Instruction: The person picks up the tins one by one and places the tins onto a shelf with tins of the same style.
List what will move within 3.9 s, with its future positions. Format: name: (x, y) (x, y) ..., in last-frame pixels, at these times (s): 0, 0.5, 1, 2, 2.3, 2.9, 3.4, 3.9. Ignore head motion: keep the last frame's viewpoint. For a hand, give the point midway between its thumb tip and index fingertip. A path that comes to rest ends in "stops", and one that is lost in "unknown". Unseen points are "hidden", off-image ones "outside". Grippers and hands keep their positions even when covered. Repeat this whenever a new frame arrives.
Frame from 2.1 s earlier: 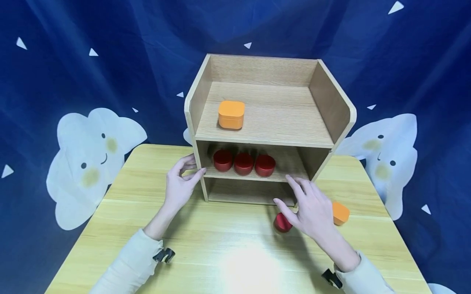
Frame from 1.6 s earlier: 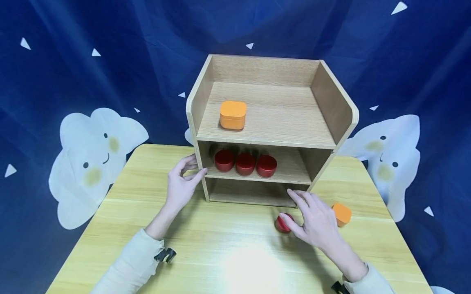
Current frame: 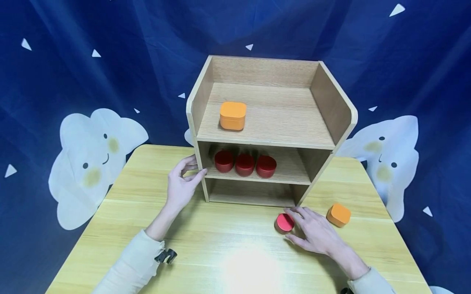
round red tin: (284, 224) (284, 224) (284, 223) (282, 223) (284, 221) (287, 215) (290, 207) (293, 200)
right hand: (284, 224) (283, 224) (282, 224) (281, 225) (283, 224) (285, 217) (289, 209) (291, 201)

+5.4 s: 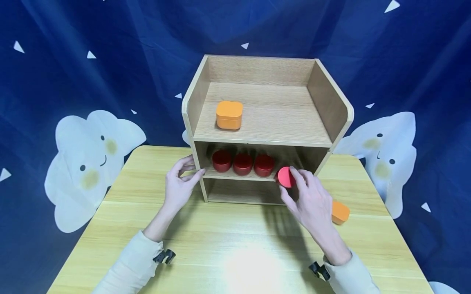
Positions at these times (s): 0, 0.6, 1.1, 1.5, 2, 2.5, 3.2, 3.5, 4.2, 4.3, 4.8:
round red tin: (286, 177) (284, 174) (284, 171) stops
right hand: (285, 177) (284, 174) (283, 171) (284, 169) (283, 167) (285, 169) (290, 184) (295, 190) (312, 198) (315, 198) (318, 203)

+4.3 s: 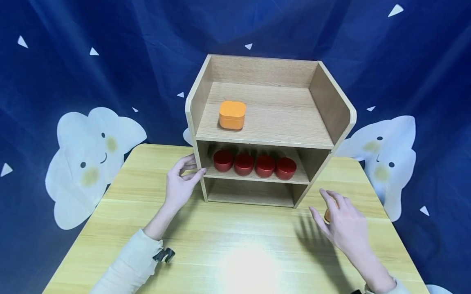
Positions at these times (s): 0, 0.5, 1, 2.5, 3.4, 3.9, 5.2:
square orange tin: (334, 216) (334, 216) (334, 216) (337, 215) (337, 216) (335, 217) (316, 212)
right hand: (316, 199) (318, 204) (322, 211) (336, 216) (336, 217) (333, 217) (314, 213)

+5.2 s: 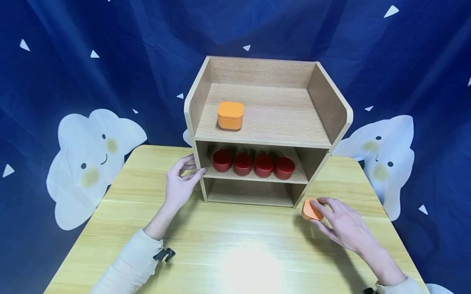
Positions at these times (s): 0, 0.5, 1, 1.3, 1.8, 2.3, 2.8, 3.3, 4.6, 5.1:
square orange tin: (313, 210) (303, 207) (295, 202) (292, 196) (287, 186) (282, 175) (277, 162) (273, 150) (266, 121) (262, 120)
right hand: (313, 212) (302, 209) (292, 204) (288, 199) (284, 189) (279, 179) (274, 165) (270, 153) (264, 122) (259, 121)

